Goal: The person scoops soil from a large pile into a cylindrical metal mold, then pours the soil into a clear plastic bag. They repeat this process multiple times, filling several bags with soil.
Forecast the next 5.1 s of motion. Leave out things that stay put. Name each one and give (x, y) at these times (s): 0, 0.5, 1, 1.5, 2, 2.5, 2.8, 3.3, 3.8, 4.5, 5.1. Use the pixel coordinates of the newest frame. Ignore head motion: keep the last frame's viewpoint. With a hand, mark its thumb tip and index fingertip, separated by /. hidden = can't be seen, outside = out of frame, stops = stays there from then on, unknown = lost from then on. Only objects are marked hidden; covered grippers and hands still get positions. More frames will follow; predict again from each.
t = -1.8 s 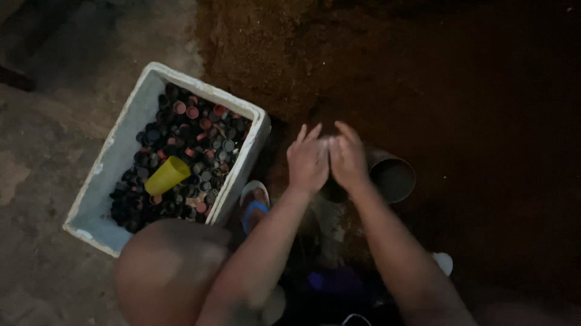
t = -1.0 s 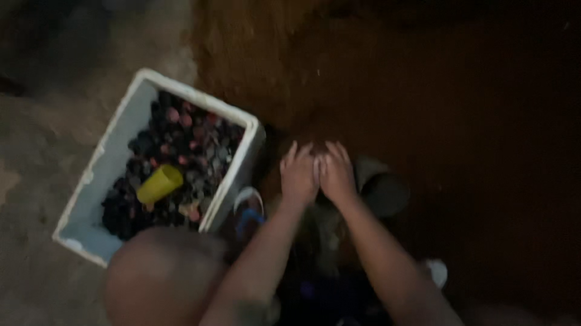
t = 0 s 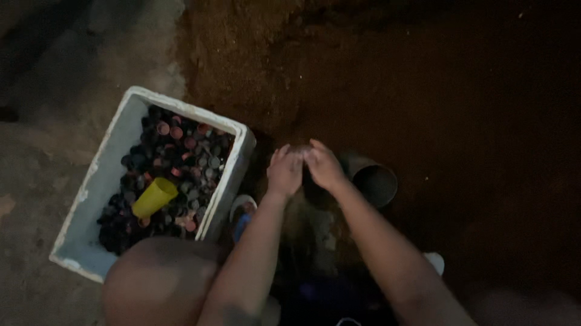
gray cylindrical scoop tube: (369, 180) (369, 180) (369, 180) (368, 178) (356, 194) (353, 189) (358, 179) (373, 172) (404, 147) (392, 126) (379, 122)
clear plastic bag of soil: (301, 152) (312, 159) (316, 155) (310, 161) (310, 161) (310, 161) (310, 161) (310, 161) (312, 164) (310, 159) (305, 163)
left hand: (302, 157)/(301, 161) (309, 167)/(302, 146) (317, 170)/(312, 164) (351, 193)/(339, 158) (360, 180)/(342, 165) (351, 220)/(326, 197) (354, 209)/(330, 187) (354, 220)/(342, 215) (298, 173)/(296, 143) (296, 171)/(293, 138) (292, 160)/(294, 147)
right hand: (306, 152)/(306, 156) (314, 167)/(317, 149) (378, 142)/(376, 141) (365, 197)/(383, 159) (345, 187)/(371, 182) (347, 171)/(372, 186) (346, 165)/(375, 178) (356, 178)/(391, 144) (382, 179)/(366, 120) (379, 165)/(343, 123) (379, 162)/(331, 133)

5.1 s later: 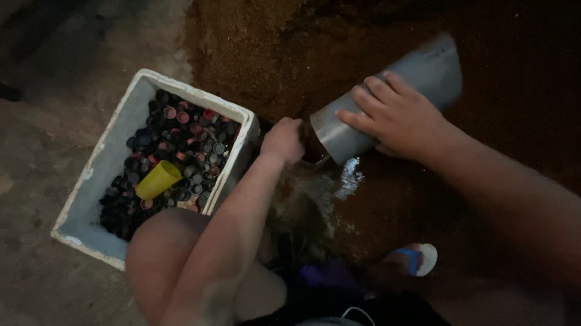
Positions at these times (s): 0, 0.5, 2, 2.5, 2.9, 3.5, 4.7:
gray cylindrical scoop tube: (389, 102) (392, 103) (385, 171) stops
left hand: (299, 144)/(301, 132) (310, 142)/(310, 113) (303, 137)/(292, 155) (281, 152)/(275, 167) (287, 157)/(281, 166) (314, 157)/(309, 157) (313, 143)/(318, 141)
right hand: (384, 145)/(342, 113) (382, 149)/(347, 110) (338, 148)/(354, 149) (341, 143)/(341, 158) (335, 151)/(337, 118) (322, 151)/(320, 151) (316, 144)/(319, 146)

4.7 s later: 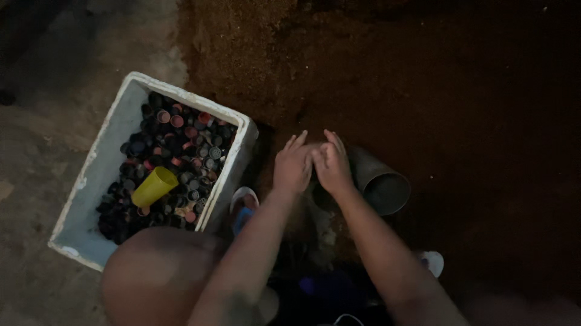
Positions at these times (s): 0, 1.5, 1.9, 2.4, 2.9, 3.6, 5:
clear plastic bag of soil: (313, 151) (305, 155) (310, 137) (316, 152) (312, 155) (312, 152) (316, 157)
left hand: (311, 151)/(317, 148) (307, 157)/(306, 157) (308, 136)/(309, 145) (307, 147)/(304, 141) (301, 140)/(287, 141) (293, 141)/(295, 135) (305, 156)/(307, 154)
right hand: (315, 150)/(319, 152) (311, 152)/(314, 146) (315, 136)/(318, 143) (311, 159)/(341, 138) (295, 187)/(319, 140) (329, 147)/(329, 139) (310, 177)/(321, 130)

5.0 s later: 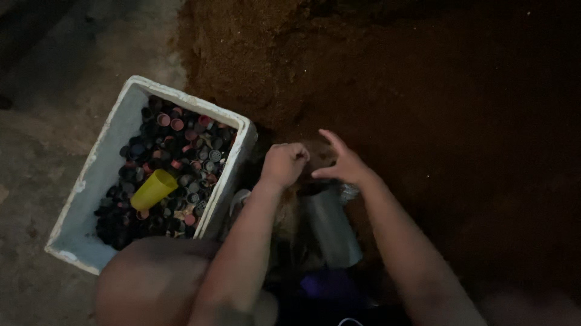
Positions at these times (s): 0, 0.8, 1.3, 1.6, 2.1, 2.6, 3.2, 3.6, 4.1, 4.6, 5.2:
gray cylindrical scoop tube: (332, 226) (332, 226) (332, 226) (332, 226) (332, 226) (332, 226) (332, 226) (338, 230) (351, 216) (381, 209) (359, 202)
clear plastic bag of soil: (315, 159) (308, 149) (309, 146) (303, 151) (305, 156) (315, 157) (311, 166) (308, 158) stops
left hand: (305, 159)/(307, 156) (309, 149)/(308, 146) (311, 139)/(311, 138) (297, 141)/(299, 142) (303, 150)/(304, 146) (309, 148)/(306, 138) (301, 168)/(299, 169) (331, 211)/(325, 223) (346, 206)/(324, 201) (338, 194)/(357, 177) (341, 135)/(351, 152)
right hand: (311, 179)/(320, 133) (312, 148)/(312, 152) (315, 141)/(313, 144) (304, 140)/(304, 148) (306, 151)/(307, 154) (324, 157)/(327, 142) (329, 177)/(323, 171) (327, 218)/(340, 191) (338, 202)/(358, 196) (370, 192)/(374, 189) (336, 237)/(347, 203)

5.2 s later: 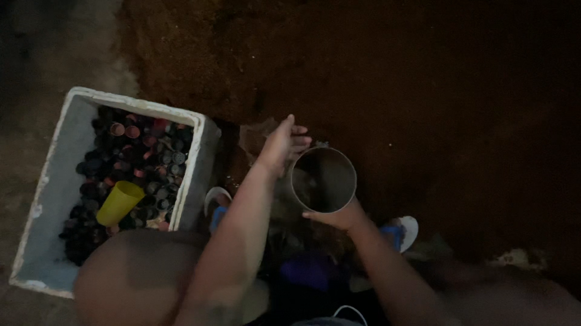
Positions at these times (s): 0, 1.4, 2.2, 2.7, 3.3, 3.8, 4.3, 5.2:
gray cylindrical scoop tube: (323, 180) (314, 157) (330, 147) (331, 134) (327, 121) (322, 114) (321, 103) (322, 133)
left hand: (291, 115)/(307, 131) (306, 180)/(295, 172) (300, 166)/(298, 167) (272, 167)/(247, 119) (245, 134)/(245, 126) (239, 124)/(241, 121) (248, 127)/(244, 116) (297, 129)/(298, 118)
right hand: (307, 218)/(315, 183) (302, 148)/(329, 152) (313, 144)/(352, 123) (327, 166)/(337, 98) (324, 158)/(295, 94) (323, 154)/(284, 99) (326, 145)/(280, 97) (327, 166)/(347, 108)

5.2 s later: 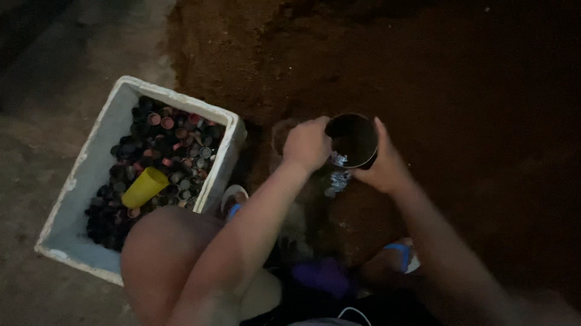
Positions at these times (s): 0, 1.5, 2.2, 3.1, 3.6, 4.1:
gray cylindrical scoop tube: (350, 142) (365, 166) stops
clear plastic bag of soil: (283, 138) (303, 151) (303, 151) (299, 149) (286, 139) (298, 125)
left hand: (327, 136)/(329, 127) (280, 149)/(276, 153) (307, 182)/(302, 149) (289, 149)/(292, 149) (297, 152)/(275, 116) (299, 131)/(297, 130)
right hand: (351, 174)/(376, 123) (321, 151)/(329, 159) (302, 133)/(301, 131) (294, 172)/(294, 125) (300, 142)/(299, 148) (303, 125)/(302, 133)

